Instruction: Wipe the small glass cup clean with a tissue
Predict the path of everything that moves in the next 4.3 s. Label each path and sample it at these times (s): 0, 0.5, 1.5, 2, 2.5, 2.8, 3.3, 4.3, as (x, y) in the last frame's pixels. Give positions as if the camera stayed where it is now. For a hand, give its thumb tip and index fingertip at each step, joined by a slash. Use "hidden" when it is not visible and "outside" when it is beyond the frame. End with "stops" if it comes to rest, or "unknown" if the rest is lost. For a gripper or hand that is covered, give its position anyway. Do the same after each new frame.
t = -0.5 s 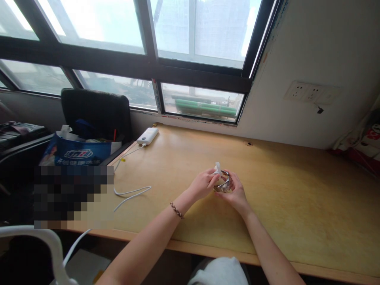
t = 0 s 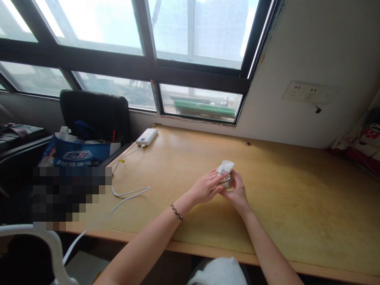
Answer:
white tissue: (225, 168) (222, 182) (218, 176) (220, 182) (219, 173) (222, 173) (219, 170) (213, 176)
left hand: (223, 187)/(229, 174) (218, 177)/(224, 180) (208, 168)/(217, 166) (215, 176)/(220, 180) (212, 173)/(213, 176) (216, 179)/(219, 180) (218, 180)/(221, 179) (213, 173)/(214, 176)

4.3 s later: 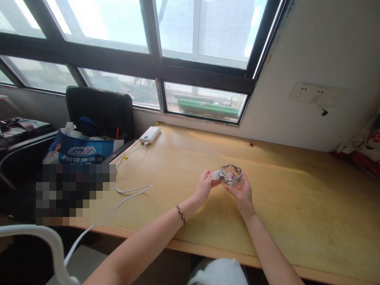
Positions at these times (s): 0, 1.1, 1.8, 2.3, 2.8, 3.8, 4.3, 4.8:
small clear glass cup: (231, 176) (241, 184) (237, 183) (238, 179) (232, 181) (228, 183) (225, 185) (224, 181)
white tissue: (216, 176) (236, 179) (228, 175) (226, 186) (225, 179) (218, 184) (220, 178) (214, 181)
left hand: (216, 173)/(217, 176) (229, 193)/(236, 186) (227, 181)/(231, 179) (229, 183)/(235, 187) (223, 177)/(224, 175) (220, 181)/(222, 182) (224, 177)/(225, 179) (217, 172)/(220, 177)
right hand: (226, 186)/(237, 169) (249, 177)/(236, 173) (245, 179)/(231, 179) (230, 181)/(243, 170) (223, 186)/(233, 171) (221, 188)/(232, 171) (218, 192)/(229, 174) (222, 192)/(223, 186)

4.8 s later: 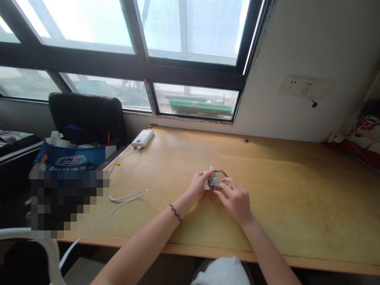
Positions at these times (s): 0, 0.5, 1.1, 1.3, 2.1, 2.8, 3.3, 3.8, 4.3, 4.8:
small clear glass cup: (218, 180) (250, 167) (280, 163) stops
white tissue: (210, 180) (213, 175) (215, 173) (215, 175) (220, 177) (226, 183) (224, 178) (224, 178) (224, 182) (228, 176)
left hand: (212, 171)/(215, 176) (210, 169)/(214, 169) (213, 174)/(214, 168) (213, 172)/(216, 170) (219, 175)/(220, 173) (221, 180)/(217, 190) (218, 177)/(220, 177) (212, 180)/(213, 179) (219, 178)/(216, 177) (221, 181)/(215, 184)
right hand: (218, 191)/(219, 184) (251, 176)/(251, 174) (281, 168)/(283, 168) (280, 168)/(281, 167) (236, 178)/(238, 165) (236, 174)/(235, 173) (232, 180)/(230, 178) (237, 182)/(239, 182) (237, 180)/(236, 181) (226, 181)/(230, 173)

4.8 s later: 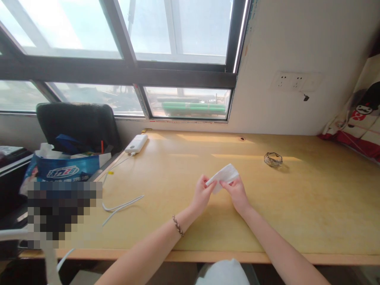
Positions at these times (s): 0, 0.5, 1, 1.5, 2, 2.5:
white tissue: (223, 177) (222, 179) (225, 177) (217, 181) (221, 194) (226, 183)
left hand: (216, 182)/(210, 186) (224, 187)/(223, 184) (220, 184)/(221, 182) (212, 176)/(215, 177) (217, 184)/(218, 185) (213, 179)/(214, 182)
right hand: (221, 182)/(225, 173) (226, 180)/(226, 175) (238, 172)/(237, 171) (225, 180)/(226, 175) (222, 184)/(222, 186) (239, 173)/(238, 172)

